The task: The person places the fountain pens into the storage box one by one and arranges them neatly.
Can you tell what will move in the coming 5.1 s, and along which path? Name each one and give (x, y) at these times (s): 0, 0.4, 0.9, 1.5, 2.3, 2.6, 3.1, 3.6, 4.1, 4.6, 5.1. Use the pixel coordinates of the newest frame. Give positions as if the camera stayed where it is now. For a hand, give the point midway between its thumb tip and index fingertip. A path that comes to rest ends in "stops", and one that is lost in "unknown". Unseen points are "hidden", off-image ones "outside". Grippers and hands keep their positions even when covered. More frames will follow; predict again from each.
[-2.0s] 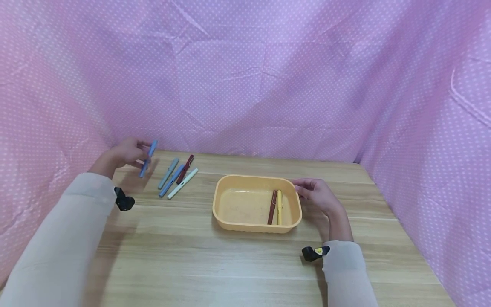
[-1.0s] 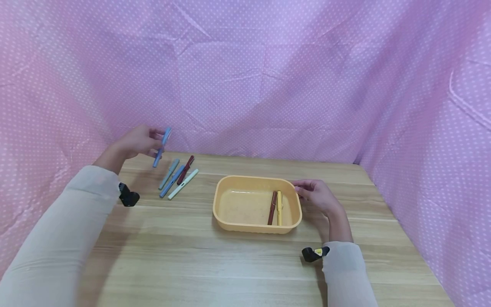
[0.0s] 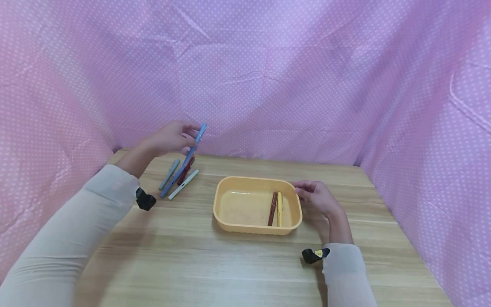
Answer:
blue fountain pen: (195, 145) (204, 148) (217, 158) (226, 172) (236, 182) (238, 185) (244, 191) (249, 195) (255, 201) (267, 209) (268, 209)
left hand: (195, 136) (205, 139) (219, 150) (229, 164) (239, 174) (242, 177) (247, 184) (252, 189) (257, 196) (259, 205) (268, 210)

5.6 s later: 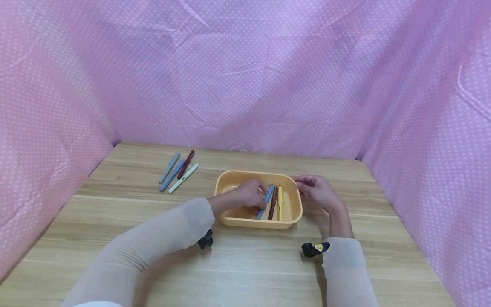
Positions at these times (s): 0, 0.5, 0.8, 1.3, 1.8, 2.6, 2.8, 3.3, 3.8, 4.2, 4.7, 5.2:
left hand: (265, 203) (263, 203) (265, 203) (267, 204) (266, 203) (254, 183) (250, 178) (232, 163) (209, 155) (189, 152) (173, 152) (168, 160)

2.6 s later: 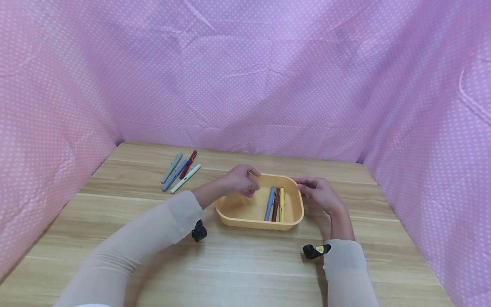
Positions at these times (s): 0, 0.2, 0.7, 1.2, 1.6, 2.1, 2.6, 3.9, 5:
left hand: (257, 184) (253, 178) (236, 164) (213, 156) (192, 152) (176, 152) (171, 160) (169, 164) (171, 158)

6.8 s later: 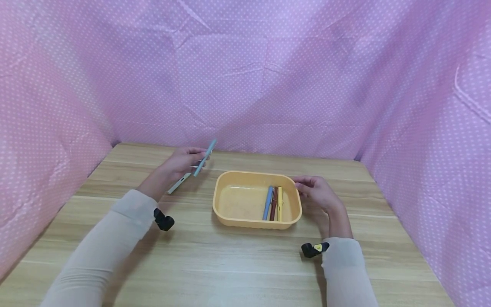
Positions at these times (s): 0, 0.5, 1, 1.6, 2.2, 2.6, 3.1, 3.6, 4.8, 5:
grey-green fountain pen: (205, 158) (217, 160) (231, 164) (248, 181) (255, 193) (255, 197) (254, 200) (252, 202) (249, 198) (249, 199)
left hand: (203, 154) (216, 156) (231, 161) (249, 177) (256, 191) (256, 195) (254, 199) (253, 201) stops

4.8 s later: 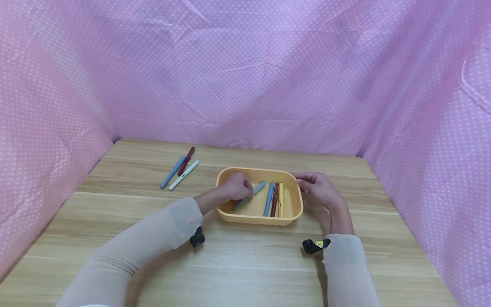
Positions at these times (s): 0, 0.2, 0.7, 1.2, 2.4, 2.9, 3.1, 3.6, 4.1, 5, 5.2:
grey-green fountain pen: (251, 195) (252, 196) (258, 198) (262, 198) (265, 201) stops
left hand: (251, 197) (252, 197) (258, 200) (261, 200) (259, 189) (250, 173) (242, 165) (225, 156) (206, 152) (173, 166) (173, 170)

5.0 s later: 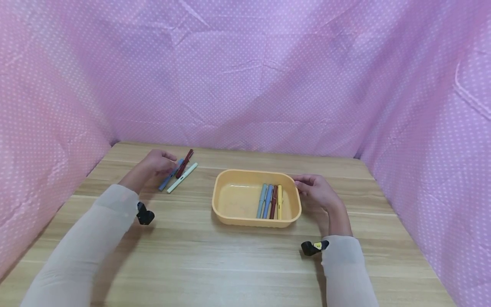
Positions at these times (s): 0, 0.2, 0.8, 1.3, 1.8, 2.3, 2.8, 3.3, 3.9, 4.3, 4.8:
blue fountain pen: (171, 175) (172, 174) (170, 174) (169, 175) (169, 175) (167, 171) (165, 166) (166, 167) (167, 173) (166, 171) (166, 163)
left hand: (173, 164) (172, 168) (170, 172) (170, 172) (171, 173) (169, 170) (166, 165) (168, 165) (167, 169) (164, 167) (164, 160)

